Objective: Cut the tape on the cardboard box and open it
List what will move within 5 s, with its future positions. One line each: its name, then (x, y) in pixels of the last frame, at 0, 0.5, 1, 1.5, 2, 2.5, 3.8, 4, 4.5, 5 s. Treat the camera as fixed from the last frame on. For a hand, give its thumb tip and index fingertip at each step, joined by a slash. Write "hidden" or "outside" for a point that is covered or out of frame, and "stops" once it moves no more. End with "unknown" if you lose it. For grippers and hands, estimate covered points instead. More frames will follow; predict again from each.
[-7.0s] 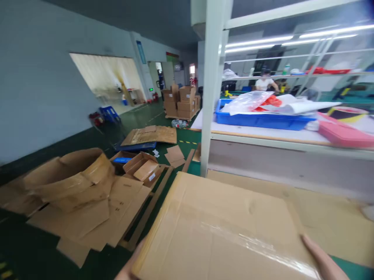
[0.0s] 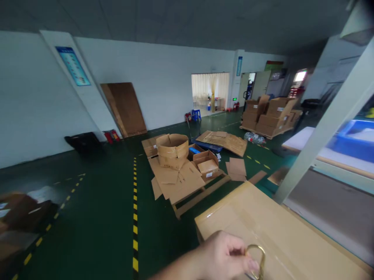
taped cardboard box: (275, 241) (282, 252) (246, 229) (249, 235) (248, 237) (268, 261) (273, 262) (274, 262) (274, 260) (276, 264)
gold-handled scissors: (256, 266) (244, 209) (229, 192) (228, 191) (228, 192) (234, 193) (231, 195) stops
left hand: (256, 265)/(244, 269) (210, 208)/(212, 197) (204, 218)/(209, 202) (204, 220)/(209, 204) (205, 220)/(210, 203) (204, 215)/(210, 203) stops

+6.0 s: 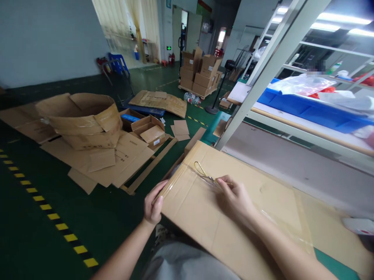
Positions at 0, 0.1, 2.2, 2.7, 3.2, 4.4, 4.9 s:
taped cardboard box: (234, 210) (233, 210) (229, 207) (231, 207) (233, 209) (228, 201) (222, 198)
gold-handled scissors: (207, 176) (210, 178) (246, 197) (249, 199) (255, 204) (296, 224) (326, 241)
left hand: (161, 197)/(166, 183) (161, 196)/(166, 183) (158, 196)/(161, 187) (158, 193)/(159, 187) (180, 182)/(168, 182) (181, 179)/(169, 183) (183, 179)/(170, 182)
right hand: (219, 180)/(217, 185) (222, 182)/(220, 187) (265, 206)/(260, 208) (266, 209)/(258, 210) (270, 211)/(260, 210) (319, 234)/(304, 231) (356, 253)/(339, 251)

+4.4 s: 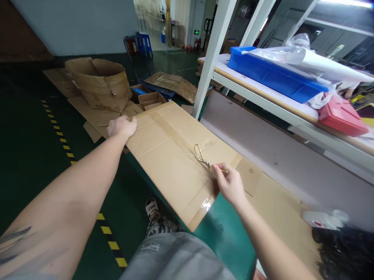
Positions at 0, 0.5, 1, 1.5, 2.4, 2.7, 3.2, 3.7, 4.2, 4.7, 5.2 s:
taped cardboard box: (180, 156) (176, 152) (177, 153) (179, 152) (178, 153) (178, 152) (177, 153) (176, 154) (172, 150) stops
gold-handled scissors: (205, 161) (221, 176) (208, 162) (209, 164) (216, 172) (219, 174) (228, 182) (243, 197) (255, 196) (251, 191) (249, 190)
left hand: (135, 118)/(129, 122) (136, 117)/(129, 120) (136, 117)/(129, 121) (135, 117)/(129, 121) (136, 116)/(129, 120) (136, 116)/(129, 120) (136, 116)/(129, 119) (136, 116)/(128, 119) (140, 116)/(128, 117) (141, 111)/(129, 116) (140, 119)/(129, 117)
right hand: (213, 166)/(212, 171) (233, 181)/(231, 187) (218, 168)/(215, 172) (220, 168)/(217, 173) (228, 178)/(226, 183) (230, 183)/(229, 186) (243, 191)/(241, 195) (252, 201)/(249, 206) (265, 201)/(251, 200) (262, 196)/(244, 195) (256, 195)/(242, 194)

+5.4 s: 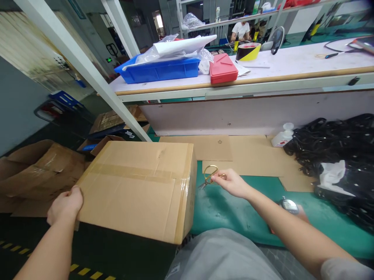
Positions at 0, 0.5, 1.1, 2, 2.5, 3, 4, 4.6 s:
taped cardboard box: (142, 183) (138, 183) (138, 184) (139, 180) (141, 178) (137, 184) (147, 192) (145, 185)
gold-handled scissors: (209, 178) (205, 174) (203, 175) (201, 176) (206, 202) outside (217, 219) (169, 143)
left hand: (83, 187)/(72, 192) (82, 186)/(72, 192) (82, 184)/(72, 193) (82, 184)/(73, 194) (82, 184)/(74, 193) (96, 185)/(85, 179) (192, 200)/(191, 196) (176, 187)/(177, 176)
right hand: (210, 176)/(210, 181) (211, 171)/(207, 177) (210, 174)/(206, 179) (207, 174)/(204, 179) (214, 196)/(212, 200) outside (238, 218)/(228, 223) (179, 151)/(175, 152)

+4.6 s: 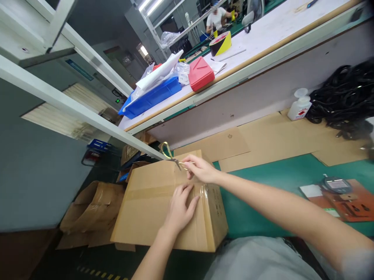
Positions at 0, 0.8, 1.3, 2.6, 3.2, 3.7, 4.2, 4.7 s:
taped cardboard box: (167, 202) (156, 204) (163, 206) (161, 204) (155, 206) (155, 205) (155, 205) (157, 202)
gold-handled scissors: (174, 159) (172, 158) (194, 162) (183, 182) (176, 185) (177, 186) (181, 185) (193, 183)
left hand: (195, 197)/(193, 186) (190, 196)/(186, 193) (175, 199)/(173, 194) (168, 181)/(169, 192) (165, 189)/(166, 197) (167, 189)/(166, 197) (167, 191)/(169, 197) (173, 186)/(169, 195)
right hand: (185, 164)/(183, 165) (177, 159)/(177, 161) (203, 165)/(202, 165) (184, 177)/(189, 182) (177, 179)/(184, 183) (177, 182)/(182, 184) (184, 182)/(190, 184) (197, 180)/(206, 183)

